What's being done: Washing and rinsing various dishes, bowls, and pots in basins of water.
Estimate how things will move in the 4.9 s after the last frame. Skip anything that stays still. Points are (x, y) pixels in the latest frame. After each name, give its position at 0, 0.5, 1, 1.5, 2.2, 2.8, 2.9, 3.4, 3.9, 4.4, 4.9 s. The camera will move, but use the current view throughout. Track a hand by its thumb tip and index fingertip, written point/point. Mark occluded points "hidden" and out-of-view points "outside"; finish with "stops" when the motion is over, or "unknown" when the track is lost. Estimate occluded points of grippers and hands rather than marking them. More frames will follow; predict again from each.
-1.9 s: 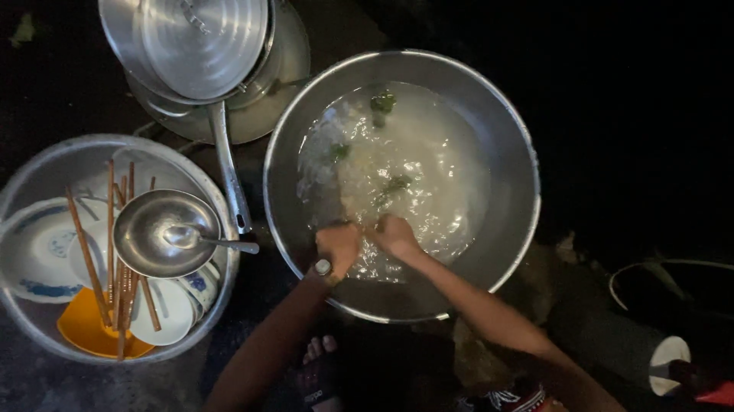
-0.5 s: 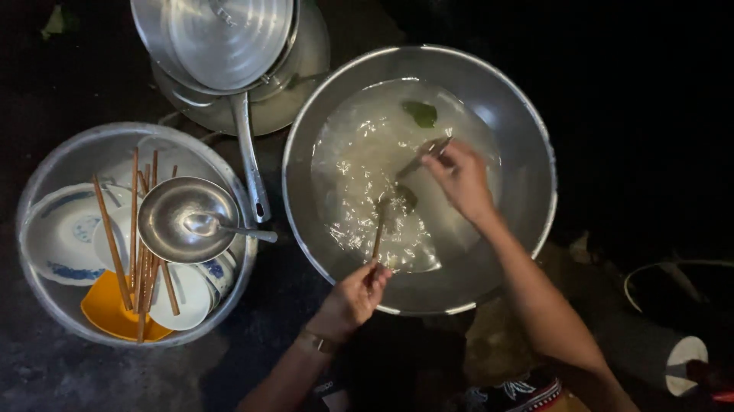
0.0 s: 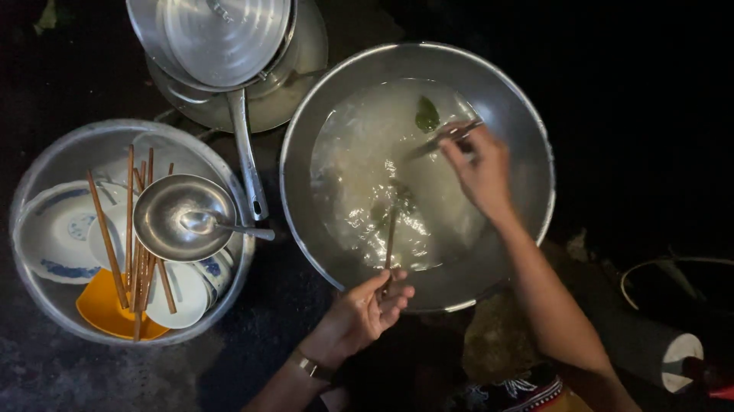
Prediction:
bunch of metal and wooden chopsticks: (427, 151) (352, 203) (276, 182) (82, 241) (118, 216) stops
shiny steel spoon: hidden hidden hidden hidden hidden (343, 174) (356, 178) (377, 195) (374, 194) (374, 206) (379, 189)
left hand: (382, 273)/(401, 278) (354, 235)/(373, 232) (287, 246)/(300, 239) (91, 284)/(80, 280) (133, 262)/(79, 241) (327, 235)/(316, 215) (345, 232)/(335, 205) (371, 218)/(371, 217) (362, 206)/(361, 208) (364, 214)/(366, 218) (370, 214)/(383, 220)
right hand: (444, 141)/(445, 130) (383, 246)/(369, 235) (325, 274)/(305, 279) (372, 185)/(360, 169) (338, 176)/(346, 182) (339, 187)/(340, 186) (350, 182)/(347, 177) (382, 179)/(377, 187) (370, 200)/(369, 203) (377, 201)/(376, 205) (381, 186)/(381, 187)

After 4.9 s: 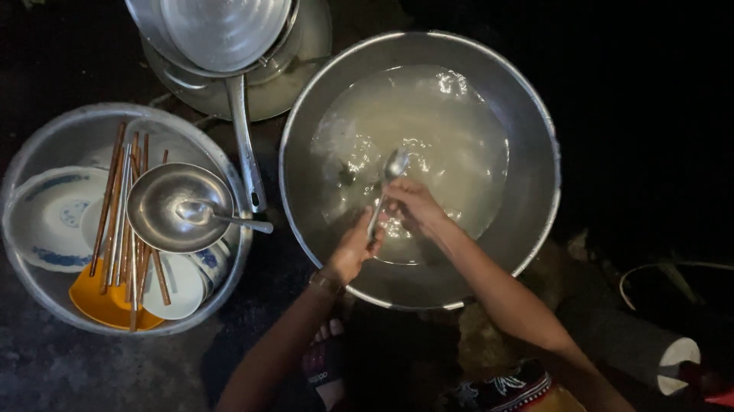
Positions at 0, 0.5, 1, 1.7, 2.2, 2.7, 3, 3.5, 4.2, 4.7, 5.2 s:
shiny steel spoon: (385, 189) (381, 193) (383, 198) (393, 203) (387, 204) (321, 173) (85, 214) (122, 241) stops
dark metal spoon: hidden hidden hidden hidden hidden hidden hidden hidden (378, 200) (414, 186) (408, 176)
left hand: (374, 214)/(388, 220) (374, 223)/(382, 227) (378, 226)/(383, 231) (385, 231)/(389, 239) (384, 232)/(385, 234) (305, 241)/(304, 225) (90, 268)/(97, 272) (107, 283)/(86, 284) (369, 222)/(370, 221) (387, 211)/(390, 203) (408, 182)/(403, 170)
right hand: (387, 185)/(387, 186) (383, 183)/(382, 190) (396, 177)/(394, 172) (400, 174)/(401, 175) (422, 164)/(424, 157) (404, 170)/(403, 158) (369, 165)/(377, 157) (328, 173)/(340, 166) (396, 195)/(397, 197) (418, 180)/(419, 185) (424, 158)/(419, 156)

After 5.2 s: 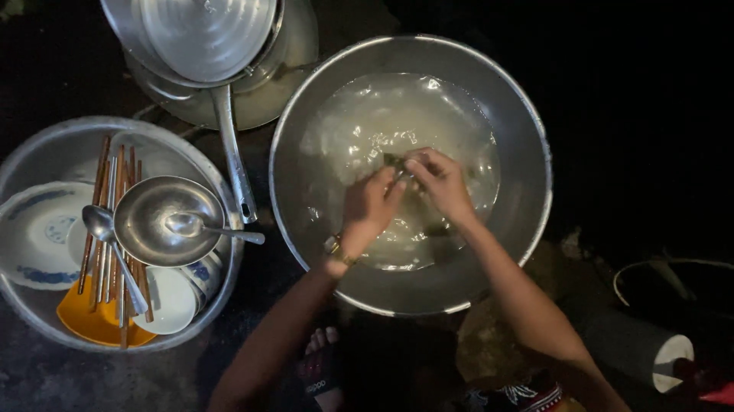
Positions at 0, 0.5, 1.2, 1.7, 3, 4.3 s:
dark metal spoon: (398, 179) (408, 181) (359, 193) (51, 236) (63, 301) (63, 301)
steel spoon: hidden hidden hidden hidden (324, 219) (368, 212)
left hand: (399, 185)/(394, 173) (377, 201)/(374, 183) (341, 232)/(323, 196) (75, 289)/(80, 278) (304, 244)/(302, 223) (360, 208)/(359, 199)
right hand: (414, 160)/(410, 158) (441, 145)/(436, 143) (381, 156)/(376, 150) (381, 159)/(385, 142) (454, 166)/(459, 156) (377, 217)/(368, 204)

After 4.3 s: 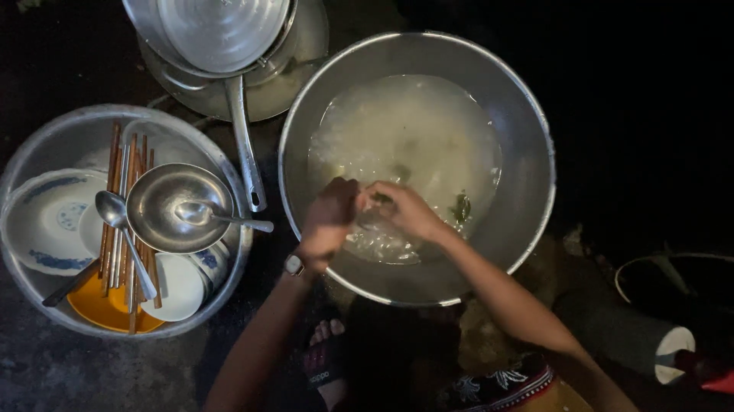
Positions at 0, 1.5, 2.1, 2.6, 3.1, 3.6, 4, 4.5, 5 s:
steel spoon: (367, 206) (67, 247) hidden hidden hidden hidden hidden hidden hidden
round aluminium lid: (224, 16) (224, 16) (224, 16) (224, 16) (224, 16) (224, 7) (227, 7) (62, 32) outside
left hand: (360, 201)/(359, 192) (62, 300)/(96, 290) (104, 292)/(105, 298) (118, 260)/(116, 256) (283, 168)/(279, 154) (278, 49)/(259, 28) (260, 36)/(250, 23) (19, 78)/outside outside
right hand: (376, 211)/(368, 198) (427, 148)/(437, 141) (341, 153)/(343, 149) (360, 154)/(346, 162) (391, 186)/(380, 170) (389, 186)/(376, 163) (386, 187)/(374, 163) (374, 197)/(355, 172) (343, 211)/(328, 194)

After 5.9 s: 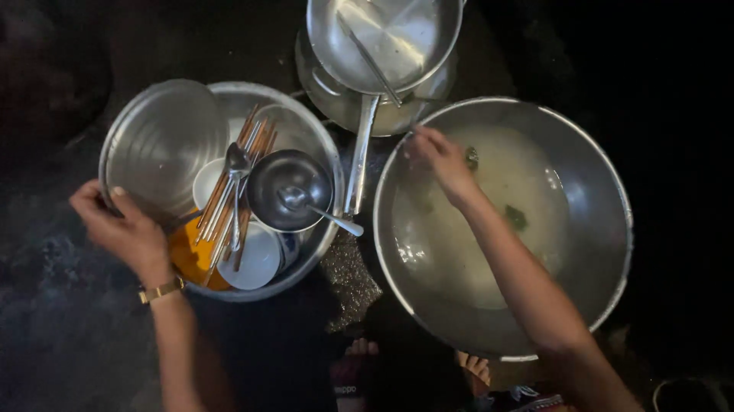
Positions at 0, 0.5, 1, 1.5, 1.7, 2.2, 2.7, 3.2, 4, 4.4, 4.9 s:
round aluminium lid: (165, 152) (180, 157) stops
slim metal knife: (369, 59) (404, 82) (481, 257) (443, 210) (267, 146) (202, 188) (202, 188) (202, 188) (202, 188) (202, 188) hidden
long-handled steel pan: (384, 25) (384, 25) (384, 25) (384, 25) (384, 25) (384, 25) (405, 25) (446, 51) (514, 25) (397, 21) (203, 57)
small steel ladle: hidden hidden hidden hidden hidden hidden hidden hidden (440, 72) (400, 70) (373, 68)
left hand: (115, 193)/(107, 193) (139, 190)/(113, 178) (420, 262)/(423, 251) (419, 266)/(422, 252) (266, 223)/(255, 204) (273, 182)/(261, 157) (394, 127)/(388, 136) (415, 160)/(415, 166) (455, 133)/(464, 132) (379, 199)/(376, 189) (252, 240)/(255, 230)
right hand: (419, 140)/(412, 130) (423, 116)/(412, 129) (477, 275)/(464, 279) (421, 307)/(408, 312) (409, 306)/(394, 306) (448, 263)/(433, 261) (473, 256)/(460, 252) (482, 250)/(467, 246) (503, 254)/(490, 248) (469, 142)/(463, 130) (404, 58)/(395, 54)

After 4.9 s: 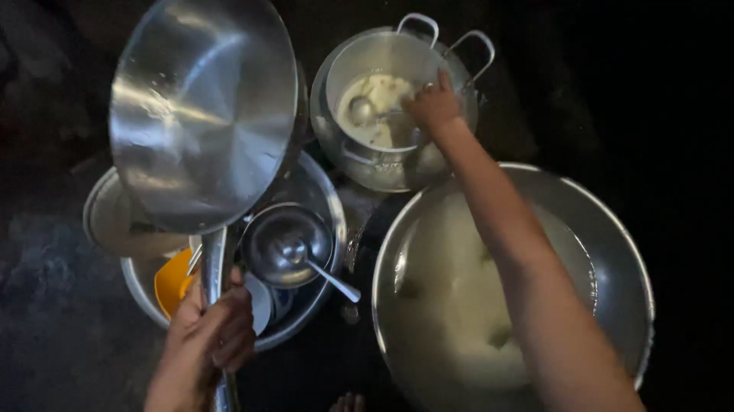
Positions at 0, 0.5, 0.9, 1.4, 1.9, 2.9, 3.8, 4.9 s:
long-handled steel pan: (206, 114) (88, 153) (58, 162) (112, 140) (121, 144) (221, 137) (344, 202) (177, 211)
small steel ladle: (384, 112) (327, 193) (220, 268) (246, 285) stops
small two-handled aluminium pot: (387, 92) (387, 92) (387, 92) (378, 84) (378, 84) (451, 163) (336, 161) (111, 200)
left hand: (240, 292)/(244, 279) (186, 320)/(191, 305) (171, 337)/(176, 319) (181, 345)/(186, 323) (182, 347)/(188, 323) (252, 332)/(248, 313) (334, 337)/(325, 331) (216, 384)/(208, 369)
right hand: (416, 103)/(407, 97) (381, 226)/(370, 209) (272, 270)/(261, 244) (381, 129)/(380, 125) (378, 125)/(370, 132) (428, 241)/(409, 246) (433, 218)/(425, 222) (404, 137)/(405, 126)

